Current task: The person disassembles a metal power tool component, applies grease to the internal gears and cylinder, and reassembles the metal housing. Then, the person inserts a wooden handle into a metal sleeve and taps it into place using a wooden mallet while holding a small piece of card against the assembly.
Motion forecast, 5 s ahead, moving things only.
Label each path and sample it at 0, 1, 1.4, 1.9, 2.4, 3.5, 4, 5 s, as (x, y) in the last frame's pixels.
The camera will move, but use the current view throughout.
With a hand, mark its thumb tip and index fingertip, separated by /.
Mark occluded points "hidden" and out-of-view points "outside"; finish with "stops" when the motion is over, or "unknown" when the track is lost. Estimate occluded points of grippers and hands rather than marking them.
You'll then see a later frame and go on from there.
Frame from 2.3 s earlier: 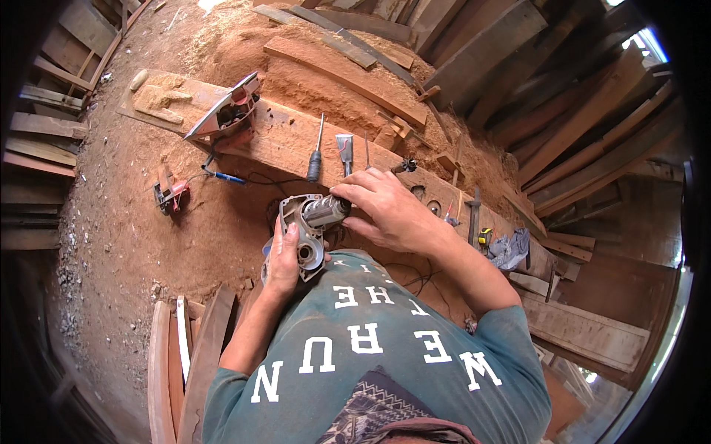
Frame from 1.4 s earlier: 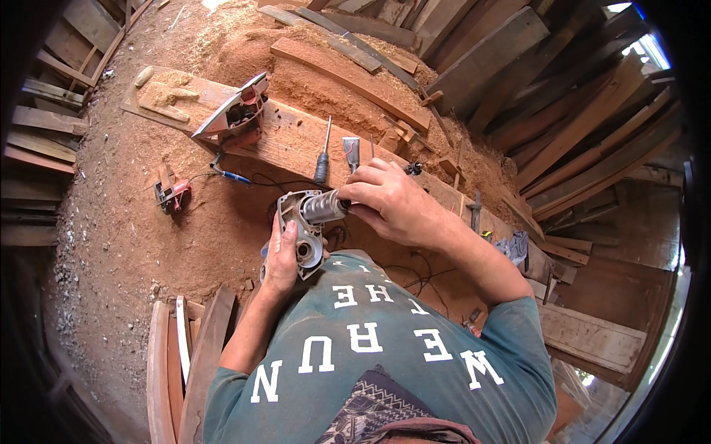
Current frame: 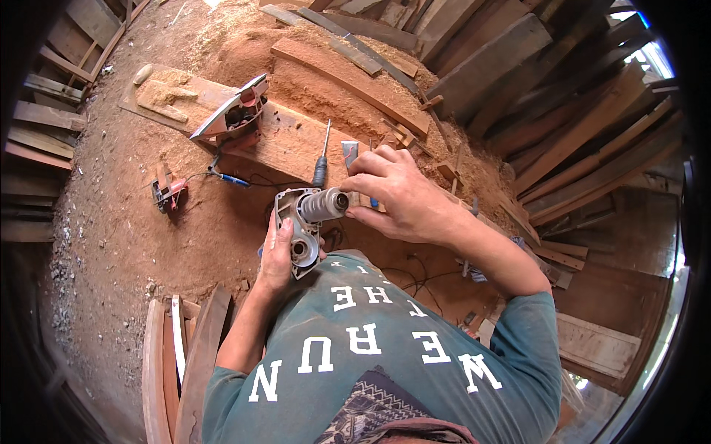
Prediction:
metal gear housing with cylinder: (307, 220) (301, 217) (279, 206) (185, 181) (261, 201) (342, 217) (323, 216) (406, 229)
left hand: (287, 216)/(300, 204) (286, 215)/(296, 199) (256, 202)/(274, 193) (166, 175)/(187, 166) (238, 190)/(274, 192) (333, 202)/(349, 216) (315, 205)/(327, 209) (406, 219)/(406, 219)
right hand: (353, 215)/(350, 191) (343, 209)/(342, 189) (339, 186)/(350, 181) (342, 262)/(345, 277) (309, 239)/(340, 208) (371, 226)/(399, 218) (394, 212)/(402, 210) (450, 246)/(458, 239)

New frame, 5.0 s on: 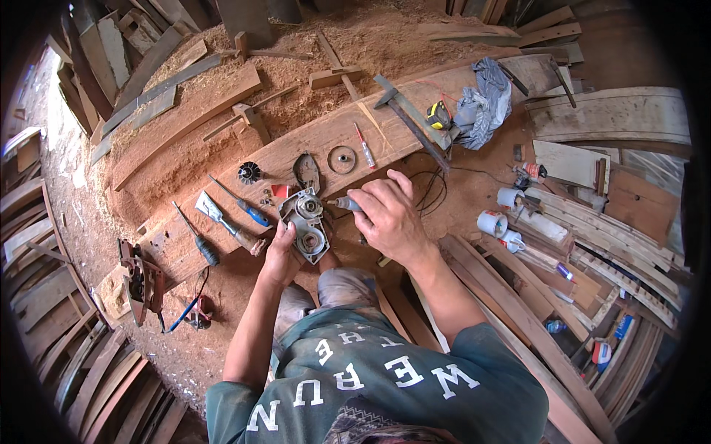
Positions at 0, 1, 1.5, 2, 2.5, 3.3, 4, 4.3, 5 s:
metal gear housing with cylinder: (307, 223) (321, 216) (326, 218) (342, 221) (354, 192) (374, 146) (372, 130) (371, 132) (365, 138)
small blue-grey bottle: (348, 204) (357, 204) (400, 139) (394, 135) stops
left hand: (291, 221)/(302, 207) (305, 213)/(309, 197) (310, 219)/(314, 203) (327, 220)/(332, 209) (344, 198)/(345, 185) (360, 160)/(364, 156) (366, 172)/(369, 152) (361, 171)/(361, 156) (353, 178)/(353, 153)
right hand: (359, 209)/(357, 195) (373, 211)/(370, 203) (395, 143)/(401, 136) (391, 139)/(398, 127) (361, 218)/(385, 171) (368, 169)/(391, 136) (372, 153)/(390, 125) (368, 155)/(386, 127) (363, 160)/(382, 131)

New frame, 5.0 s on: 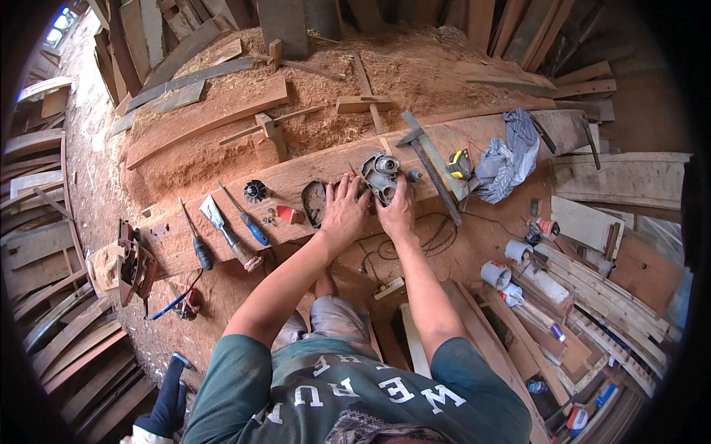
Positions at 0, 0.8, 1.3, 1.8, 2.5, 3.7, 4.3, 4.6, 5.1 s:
left hand: (362, 213)/(367, 187) (356, 225)/(361, 202) (337, 264)/(342, 241) (283, 320)/(277, 302) (252, 347)/(259, 345) (200, 340)/(205, 337) (164, 382)/(180, 377) (153, 375)/(161, 362) (157, 371)/(161, 355)
right hand: (376, 196)/(400, 170) (371, 198)/(399, 171) (372, 202)/(402, 175) (376, 300)/(386, 300) (347, 319)/(351, 317) (288, 322)/(292, 318) (226, 370)/(244, 369) (217, 363)/(234, 365) (221, 368)/(236, 369)

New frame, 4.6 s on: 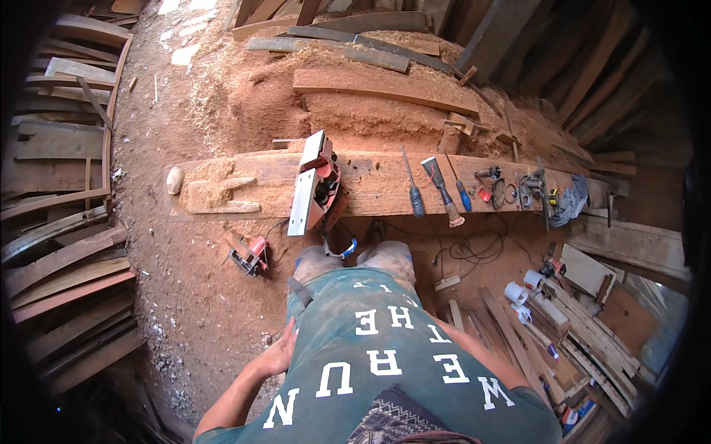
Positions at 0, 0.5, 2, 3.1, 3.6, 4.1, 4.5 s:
right hand: (419, 305)/(408, 313) (410, 313)/(400, 319) (449, 341)/(445, 350) (434, 312)/(431, 318) (445, 293)/(442, 289) (433, 296)/(426, 293) (395, 294)/(396, 293)

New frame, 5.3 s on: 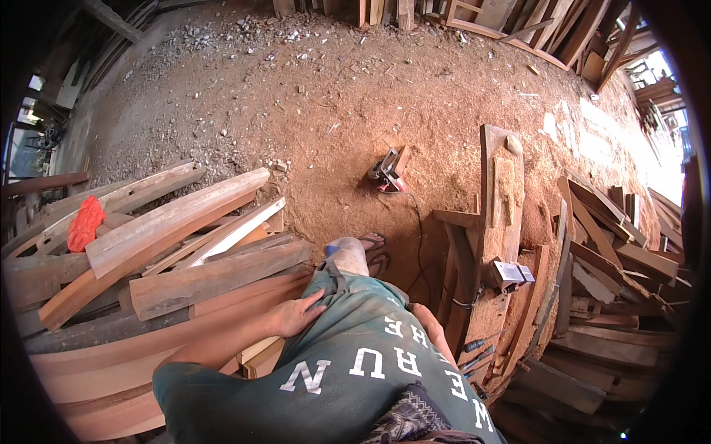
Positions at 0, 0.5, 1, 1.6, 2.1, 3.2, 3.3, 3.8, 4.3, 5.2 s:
red and black cigarette pack: hidden hidden hidden (271, 55) (271, 55) (271, 55) (271, 55) (277, 55) (252, 33) (259, 19)
left hand: (323, 308)/(320, 292) (311, 318)/(309, 302) (268, 267)/(272, 255) (253, 122)/(252, 105) (247, 102)/(240, 101) (229, 85)/(222, 89) (230, 85)/(224, 86) (233, 87)/(226, 86) (245, 70)/(250, 82) (286, 36)/(289, 40)
right hand: (408, 314)/(408, 314) (398, 315)/(399, 316) (378, 255)/(383, 256) (317, 136)/(324, 138) (334, 111)/(339, 112) (276, 66)/(277, 66) (277, 67)/(277, 67) (277, 70)/(276, 69) (260, 49)/(257, 49) (243, 24)/(246, 22)

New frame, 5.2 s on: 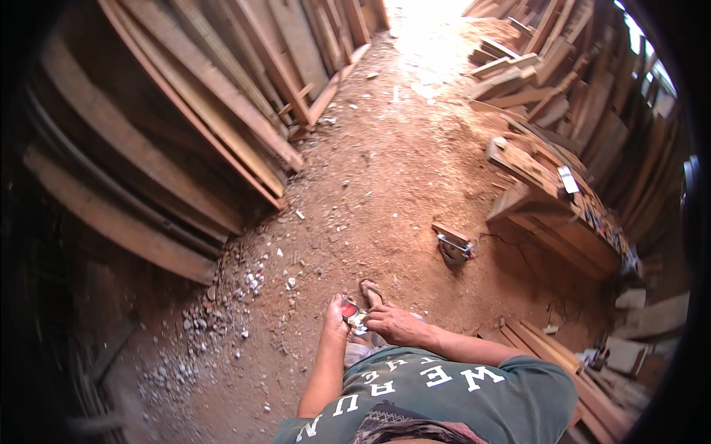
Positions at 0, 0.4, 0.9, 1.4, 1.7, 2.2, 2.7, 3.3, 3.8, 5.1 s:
red and black cigarette pack: (352, 314) (453, 291) (568, 258) (579, 246) (583, 228) (596, 234) (617, 262) (624, 279) (620, 260) (630, 243)
left hand: (333, 292)/(340, 290) (426, 283)/(423, 285) (544, 256)/(545, 263) (552, 265)/(557, 263) (559, 245)/(560, 249) (577, 247)/(573, 250) (602, 267)/(597, 265) (610, 287)/(609, 283) (607, 270)/(608, 269) (618, 248)/(619, 241)
right hand: (373, 335)/(367, 330) (460, 312)/(458, 307) (543, 286)/(549, 279) (559, 264)/(567, 255) (567, 246)/(571, 241) (579, 249)/(584, 243) (602, 274)/(606, 268) (610, 286)/(611, 285) (607, 270)/(608, 268) (620, 248)/(617, 247)

